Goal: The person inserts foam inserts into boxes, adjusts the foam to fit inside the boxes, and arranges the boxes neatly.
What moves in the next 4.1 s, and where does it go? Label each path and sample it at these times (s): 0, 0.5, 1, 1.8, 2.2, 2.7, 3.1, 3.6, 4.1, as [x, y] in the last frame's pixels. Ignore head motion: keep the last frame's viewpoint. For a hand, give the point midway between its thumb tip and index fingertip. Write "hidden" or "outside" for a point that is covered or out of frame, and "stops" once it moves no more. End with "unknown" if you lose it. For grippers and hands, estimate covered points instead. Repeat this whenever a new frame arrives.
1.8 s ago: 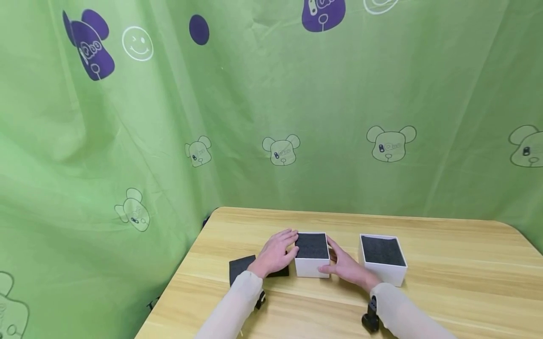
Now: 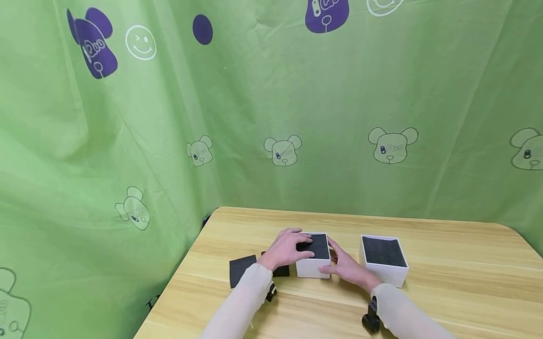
left hand: [325, 246] [330, 246] [333, 246] [335, 246] [335, 247] [322, 246] [320, 246] [318, 246] [303, 245]

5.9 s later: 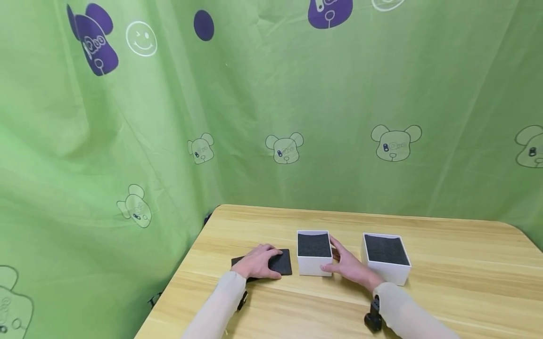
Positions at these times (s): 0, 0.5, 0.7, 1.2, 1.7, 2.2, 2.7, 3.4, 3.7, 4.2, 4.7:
black square foam insert: [277, 262] [278, 256] [275, 249] [282, 234] [300, 236] [315, 241] stops
left hand: [296, 263] [294, 255] [292, 250] [298, 236] [317, 237] [329, 243] [331, 245] [331, 245] [331, 247] [321, 238] [318, 238]

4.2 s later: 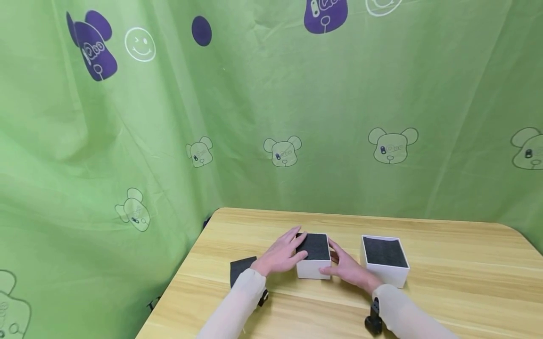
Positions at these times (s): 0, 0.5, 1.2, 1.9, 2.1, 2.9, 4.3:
left hand: [319, 240] [316, 241] [324, 242] [325, 242] [326, 243] [334, 244] [336, 245]

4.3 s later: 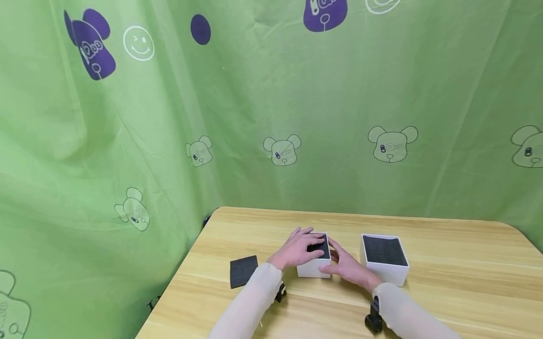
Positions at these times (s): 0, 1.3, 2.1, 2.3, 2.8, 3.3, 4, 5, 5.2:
left hand: [336, 244] [324, 246] [319, 246] [317, 246] [317, 246] [317, 246] [306, 242] [268, 267] [267, 268]

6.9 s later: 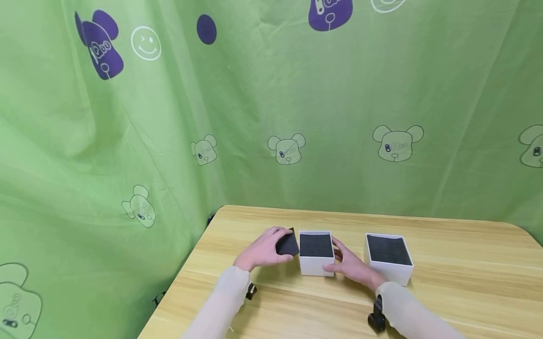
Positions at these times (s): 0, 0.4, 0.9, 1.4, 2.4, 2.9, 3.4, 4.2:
black square foam insert: [285, 243] [301, 243] [307, 243] [310, 245] [314, 245] [316, 245] [317, 245] [317, 240]
left hand: [305, 243] [320, 243] [325, 243] [327, 246] unknown

